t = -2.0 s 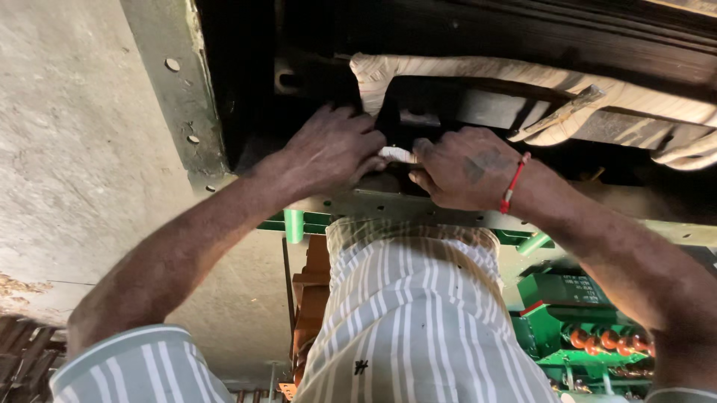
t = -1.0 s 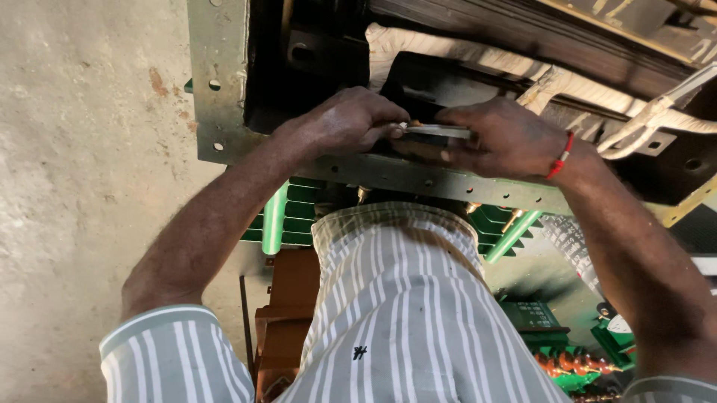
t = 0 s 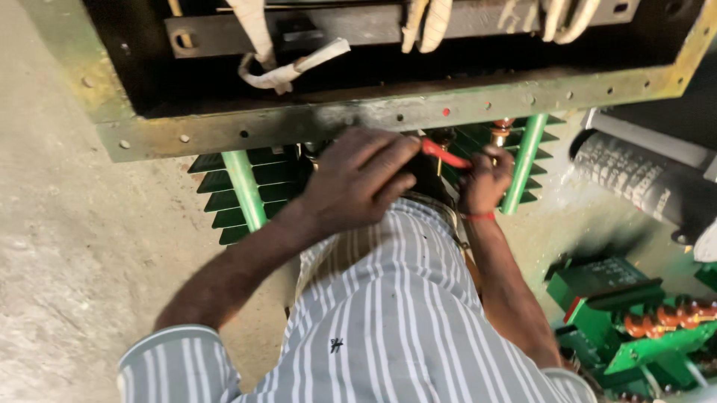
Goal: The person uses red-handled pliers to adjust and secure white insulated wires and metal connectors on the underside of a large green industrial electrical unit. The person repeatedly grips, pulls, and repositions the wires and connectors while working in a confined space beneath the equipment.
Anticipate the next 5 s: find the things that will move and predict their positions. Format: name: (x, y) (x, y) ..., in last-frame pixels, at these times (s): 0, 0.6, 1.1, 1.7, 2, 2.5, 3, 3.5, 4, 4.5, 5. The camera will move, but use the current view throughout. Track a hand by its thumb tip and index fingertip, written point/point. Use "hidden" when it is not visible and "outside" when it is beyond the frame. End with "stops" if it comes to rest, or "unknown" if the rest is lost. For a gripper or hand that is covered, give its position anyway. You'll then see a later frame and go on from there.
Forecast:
red-handled pliers: (439, 151) (423, 150) outside outside outside outside (326, 62) outside outside outside (368, 72)
white insulated wire with bare metal ends: (282, 76) (282, 76) (282, 76) (321, 73) (330, 71) (332, 68) (330, 73) (321, 66) (338, 58) (343, 54) (349, 76)
left hand: (405, 179)/(407, 146) (451, 214)/(427, 128) (389, 99)/outside (305, 81)/(326, 72) (326, 79)/(337, 77) (324, 81)/(333, 83) (326, 82)/(335, 83) (324, 69)/(338, 63) (309, 77)/(356, 38) (334, 74)/(358, 45) (341, 84)/(367, 66)
right hand: (481, 157)/(489, 151) (427, 213)/(473, 184) outside outside outside outside (316, 94)/(307, 4) outside outside (312, 21)/outside (349, 80)/(338, 32)

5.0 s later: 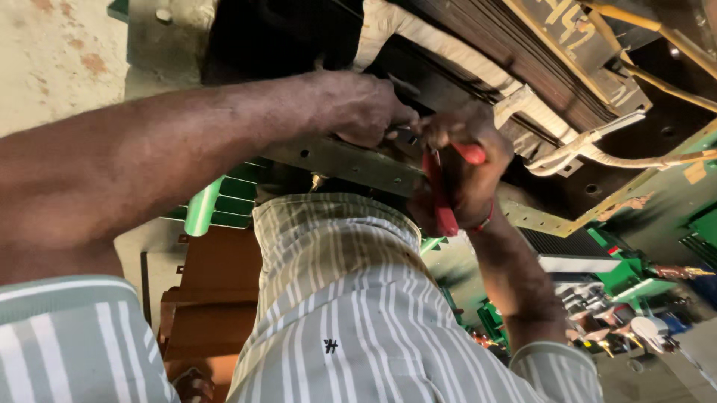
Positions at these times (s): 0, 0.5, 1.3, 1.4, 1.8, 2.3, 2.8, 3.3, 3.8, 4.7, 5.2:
red-handled pliers: (439, 168) (484, 152) (432, 119) (440, 117) (414, 97) (389, 185) (408, 140) (437, 150) (510, 190) (440, 190) (466, 194)
white insulated wire with bare metal ends: (397, 132) (380, 122) (364, 118) (366, 121) (364, 120) (352, 115) (410, 109) (459, 104) (390, 135) (383, 135) (374, 138)
left hand: (387, 134)/(412, 128) (367, 120)/(371, 115) (399, 62)/(442, 43) (395, 46)/(401, 47) (426, 57)/(436, 51) (446, 212)/(441, 160) (407, 240)/(426, 180) (452, 68)/(447, 41) (390, 144)/(393, 120) (371, 141)/(365, 142) (379, 154)/(377, 131)
right hand: (426, 171)/(448, 137) (472, 179)/(565, 110) (424, 152)/(531, 89) (430, 144)/(528, 85) (413, 112)/(463, 23) (343, 188)/(369, 179) (336, 246)/(356, 192) (414, 186)/(529, 129) (505, 226)/(586, 195) (431, 226)/(460, 223) (435, 227)/(524, 201)

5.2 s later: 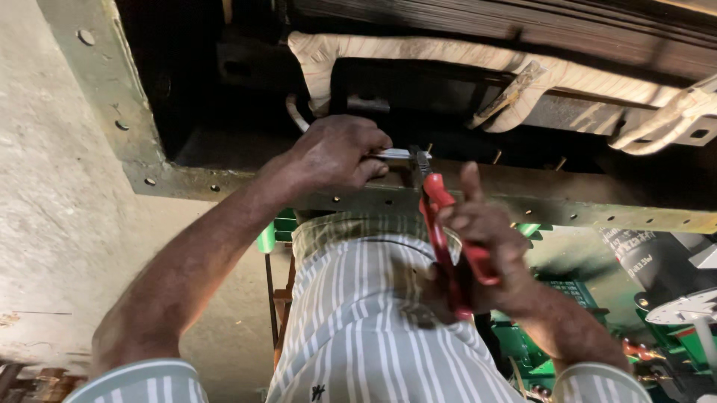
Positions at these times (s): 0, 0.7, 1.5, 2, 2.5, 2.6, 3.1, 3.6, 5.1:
red-handled pliers: (446, 224) (504, 253) (514, 276) (500, 293) (502, 305) (509, 302) (530, 227) (505, 181) (571, 216)
white insulated wire with bare metal ends: (381, 153) (348, 150) (345, 145) (378, 119) (342, 131) (342, 131) (402, 112) (425, 108) (417, 99)
left hand: (386, 171)/(383, 145) (309, 156)/(292, 148) (323, 126)/(324, 116) (381, 116)/(387, 117) (261, 175)/(288, 162) (202, 231)/(213, 218) (412, 98)/(413, 92) (426, 100)/(425, 101) (419, 83)/(429, 57)
right hand: (426, 260)/(504, 238) (530, 284)/(549, 249) (510, 305)/(565, 299) (515, 320)/(583, 297) (518, 333)/(580, 312) (525, 330)/(583, 308) (560, 266)/(676, 214) (526, 210)/(614, 137) (635, 240)/(714, 236)

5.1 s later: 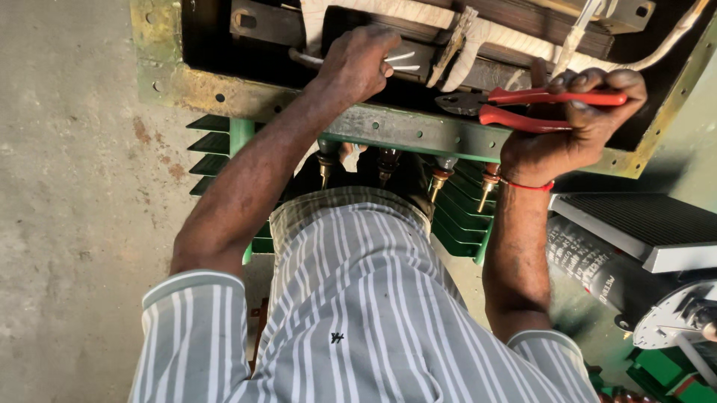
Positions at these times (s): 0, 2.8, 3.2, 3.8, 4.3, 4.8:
red-handled pliers: (521, 109) (440, 75) (446, 68) (452, 60) (447, 70) (438, 71)
white insulated wire with bare metal ends: (387, 63) hidden (330, 76) stops
right hand: (570, 103)/(620, 84) (483, 68)/(494, 24) (473, 78)/(503, 10) (426, 85)/(476, 9) (437, 96)/(446, 45) (427, 88)/(427, 51)

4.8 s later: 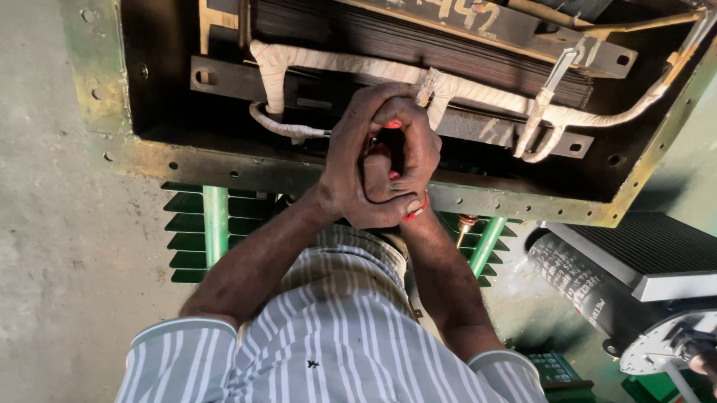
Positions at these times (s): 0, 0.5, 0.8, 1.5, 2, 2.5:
red-handled pliers: (392, 140) (400, 116) (424, 104) (444, 234) (432, 135) (433, 162)
white insulated wire with bare metal ends: (297, 131) (297, 131) (297, 131) (297, 131) (346, 111) (294, 109)
left hand: (409, 199)/(393, 92) (415, 156)/(396, 74) (444, 156)/(435, 54) (366, 199)/(368, 217) (357, 121)/(348, 98) (356, 129)/(361, 122)
right hand: (385, 152)/(382, 119) (391, 120)/(391, 108) (426, 91)/(430, 88) (515, 238)/(520, 180) (460, 178)/(526, 82) (459, 197)/(522, 121)

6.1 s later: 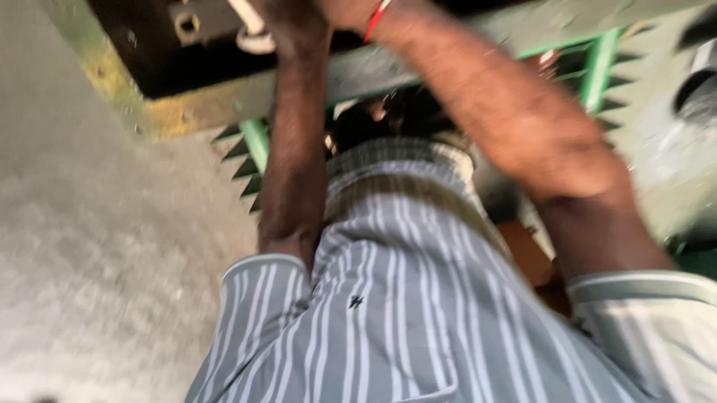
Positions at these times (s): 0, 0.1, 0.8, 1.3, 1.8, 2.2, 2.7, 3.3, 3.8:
red-handled pliers: hidden outside outside outside outside outside outside (507, 101) (522, 128)
white insulated wire with bare metal ends: (258, 45) (258, 45) (258, 45) (284, 38) (287, 41) (282, 40) (272, 41) (267, 47) (248, 48)

